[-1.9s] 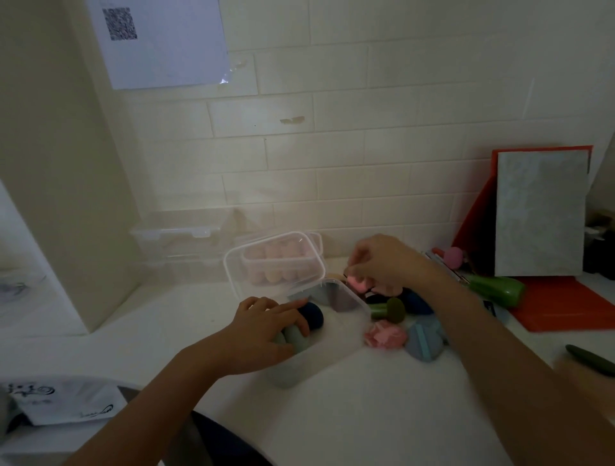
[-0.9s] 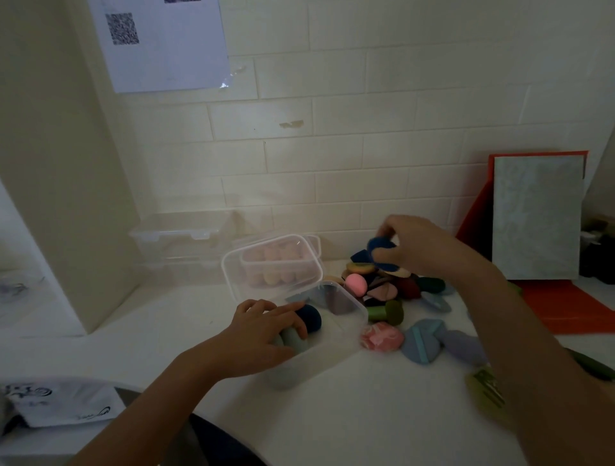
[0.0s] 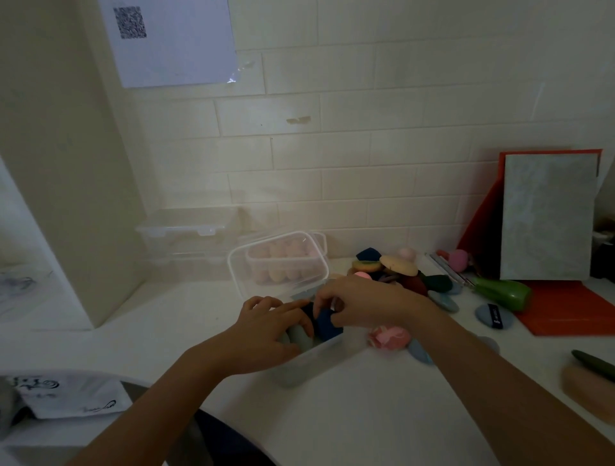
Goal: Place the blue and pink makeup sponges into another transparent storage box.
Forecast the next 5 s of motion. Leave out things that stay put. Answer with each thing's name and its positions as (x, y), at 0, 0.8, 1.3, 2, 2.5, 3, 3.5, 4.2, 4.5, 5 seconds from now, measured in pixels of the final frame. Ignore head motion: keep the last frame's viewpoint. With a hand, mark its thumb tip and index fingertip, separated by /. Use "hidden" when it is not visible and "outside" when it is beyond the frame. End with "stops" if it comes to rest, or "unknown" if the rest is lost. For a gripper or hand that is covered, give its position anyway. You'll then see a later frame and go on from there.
navy blue angled makeup sponge: (368, 255) (368, 255) (366, 240) (363, 225) (339, 305) (326, 322) (320, 327) hidden hidden hidden
rose pink teardrop sponge: (458, 259) (458, 259) (458, 259) (458, 259) (458, 259) (458, 259) (458, 259) (420, 267) (394, 273) (323, 287)
left hand: (300, 347)/(314, 331) (307, 346)/(331, 326) (320, 336)/(339, 316) (319, 335)/(338, 315) (317, 334)/(338, 314) (318, 338)/(335, 319) (322, 333)/(335, 320) (329, 322)/(327, 312) (329, 321)/(327, 312) (328, 324)/(320, 307)
right hand: (330, 316)/(312, 314) (317, 319)/(321, 309) (345, 246)/(347, 245) (358, 232)/(366, 217) (341, 303)/(319, 307) (335, 323)/(322, 324) (326, 341)/(334, 328) (453, 264)/(446, 255) (444, 248)/(447, 244) (322, 292)/(310, 281)

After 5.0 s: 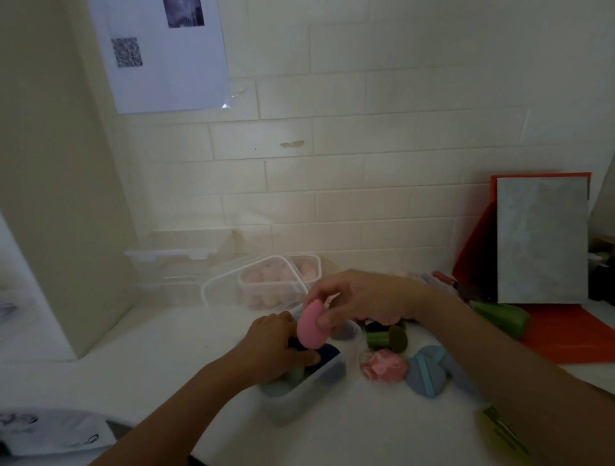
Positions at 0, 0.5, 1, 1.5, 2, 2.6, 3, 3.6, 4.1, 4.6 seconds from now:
rose pink teardrop sponge: (312, 325) (302, 361) (300, 377) (307, 395) (296, 414) stops
bright pink egg sponge: (356, 305) (356, 305) (356, 305) (356, 305) (356, 305) (353, 303) (352, 302) (315, 320) (312, 345) (313, 339)
left hand: (321, 355)/(313, 336) (296, 378)/(317, 344) (302, 357)/(319, 342) (302, 375)/(309, 343) (301, 381)/(320, 348) (323, 367)/(310, 360) (316, 366)/(319, 356) (315, 366)/(321, 365) (316, 373)/(311, 374) (318, 374)/(322, 358)
right hand: (314, 322)/(302, 311) (302, 352)/(295, 345) (305, 365)/(292, 363) (293, 364)/(301, 359) (312, 361)/(324, 351) (334, 293)/(334, 301) (358, 308)/(343, 291) (317, 321)/(307, 307) (311, 331)/(312, 338) (352, 263)/(358, 263)

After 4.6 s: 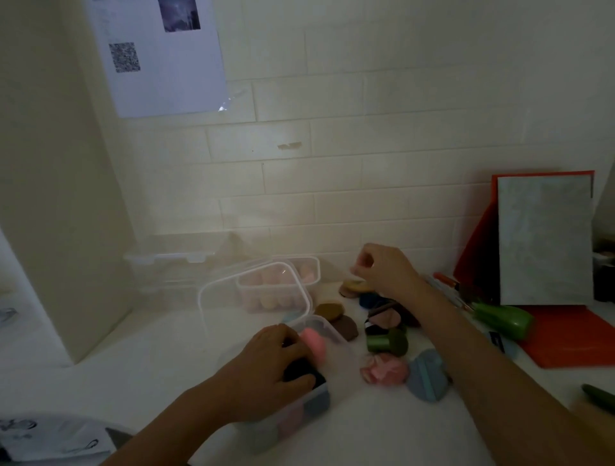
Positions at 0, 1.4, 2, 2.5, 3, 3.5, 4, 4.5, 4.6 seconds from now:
pale peach makeup sponge: hidden (317, 318) (323, 358) (331, 363) stops
dark red makeup sponge: (412, 312) (412, 312) (412, 312) (412, 312) (409, 307) (366, 296) (329, 360) (313, 366) (310, 370)
left hand: (316, 380)/(321, 362) (316, 371)/(320, 361) (314, 375)/(329, 369) (315, 371)/(330, 367) (314, 371)/(325, 366) (316, 369)/(327, 363) (316, 369)/(333, 364) (314, 362)/(326, 367) (314, 363)/(327, 366)
right hand: (351, 266)/(358, 266) (313, 335)/(304, 305) (321, 359)/(319, 358) (327, 340)/(316, 330) (409, 308)/(416, 299) (359, 301)/(353, 279) (336, 350)/(320, 346) (334, 365)/(318, 355) (335, 366)/(318, 356)

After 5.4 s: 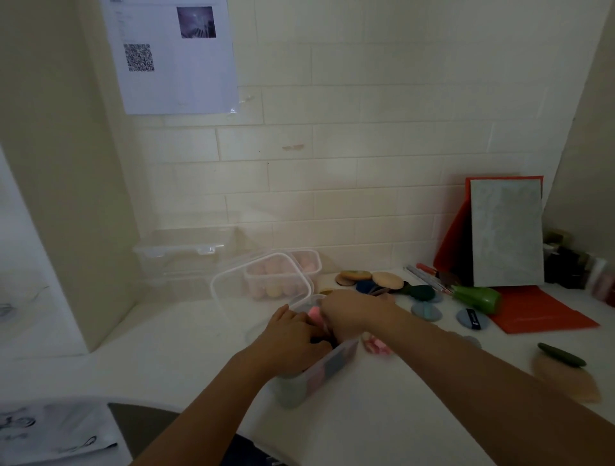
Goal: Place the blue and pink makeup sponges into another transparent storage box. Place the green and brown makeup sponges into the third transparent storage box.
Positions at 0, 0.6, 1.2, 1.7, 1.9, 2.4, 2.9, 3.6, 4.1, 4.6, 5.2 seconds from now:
clear storage box with white-rimmed lid: (309, 356) (309, 356) (325, 365) (306, 362) (309, 362) (305, 358) (304, 353) (289, 238) (285, 247) stops
light blue round puff: hidden hidden (305, 308) hidden hidden hidden hidden (301, 305) (296, 305) (315, 299) (309, 296)
left hand: (328, 337)/(336, 340) (334, 344)/(340, 335) (230, 293)/(237, 299) (314, 334)/(298, 310) (312, 377)/(286, 309) (305, 392)/(290, 308) (304, 387)/(291, 307) (282, 261)/(284, 210) (279, 263)/(283, 225) (227, 256)/(229, 220) (193, 245)/(190, 239)
right hand: (331, 331)/(338, 330) (337, 333)/(338, 330) (385, 356)/(356, 307) (341, 373)/(349, 297) (344, 400)/(327, 298) (335, 374)/(312, 323) (331, 368)/(312, 318) (317, 308)/(321, 313) (301, 322)/(293, 321) (327, 320)/(332, 314) (313, 312)/(307, 306)

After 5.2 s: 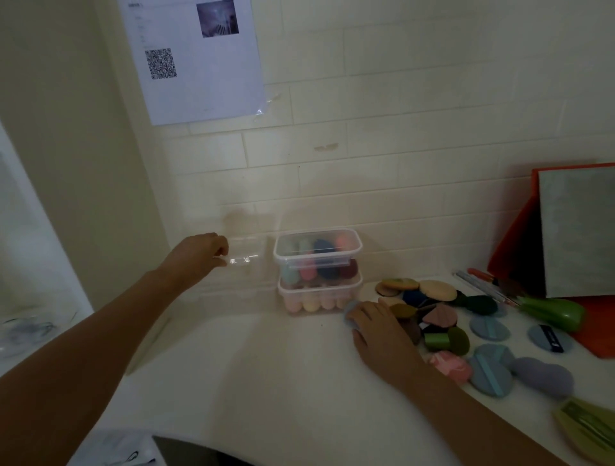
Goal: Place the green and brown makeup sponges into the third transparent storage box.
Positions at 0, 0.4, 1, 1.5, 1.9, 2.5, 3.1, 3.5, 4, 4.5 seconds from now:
clear latching storage box: (216, 263) (216, 298) outside outside outside outside (369, 434) (392, 456) (419, 457) (419, 457)
olive green hexagonal puff: (588, 428) (588, 428) (588, 428) (588, 428) (588, 428) (588, 428) (588, 428) (588, 428) (589, 433) (460, 373)
left hand: (224, 260)/(221, 253) (223, 283)/(222, 272) (414, 445)/(411, 414) (370, 448)/(335, 391) (374, 440)/(335, 397) (365, 402)/(338, 407) (272, 346)/(270, 352) (348, 400)/(340, 395) (398, 450)/(365, 447) outside/(376, 415)
right hand: (357, 330)/(349, 323) (343, 349)/(351, 308) outside/(410, 409) (419, 442)/(419, 399) (432, 438)/(431, 397) (423, 463)/(452, 360) (427, 406)/(420, 387) (439, 404)/(415, 372) (590, 410)/(590, 388) (468, 351)/(476, 350)

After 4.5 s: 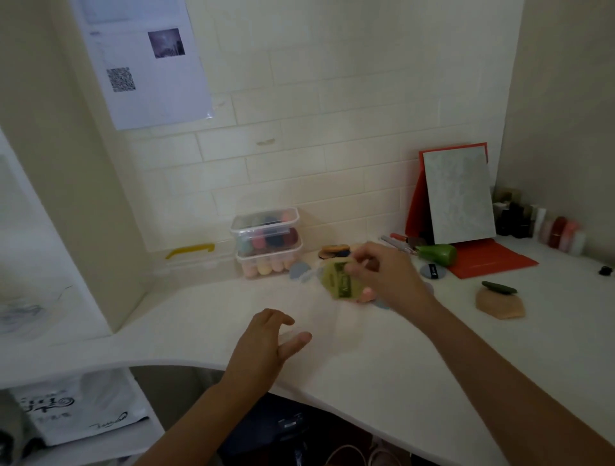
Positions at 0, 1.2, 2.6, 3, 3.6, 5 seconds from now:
clear latching storage box: (312, 327) (301, 324) (308, 309) (312, 313) stops
olive green hexagonal puff: (342, 280) (306, 342) (330, 334) (332, 336) (322, 340) (313, 311)
tan hexagonal puff: (501, 303) (501, 303) (425, 255) (334, 284) (322, 327) (315, 303)
left hand: (313, 338)/(297, 319) (321, 342)/(308, 310) (336, 339)/(327, 321) (332, 340)/(331, 320) (328, 340)/(319, 321) (324, 326)/(312, 309)
right hand: (344, 264)/(346, 262) (302, 326)/(294, 323) (436, 230)/(414, 239) (321, 281)/(314, 268) (316, 309)/(311, 307) (354, 240)/(365, 231)

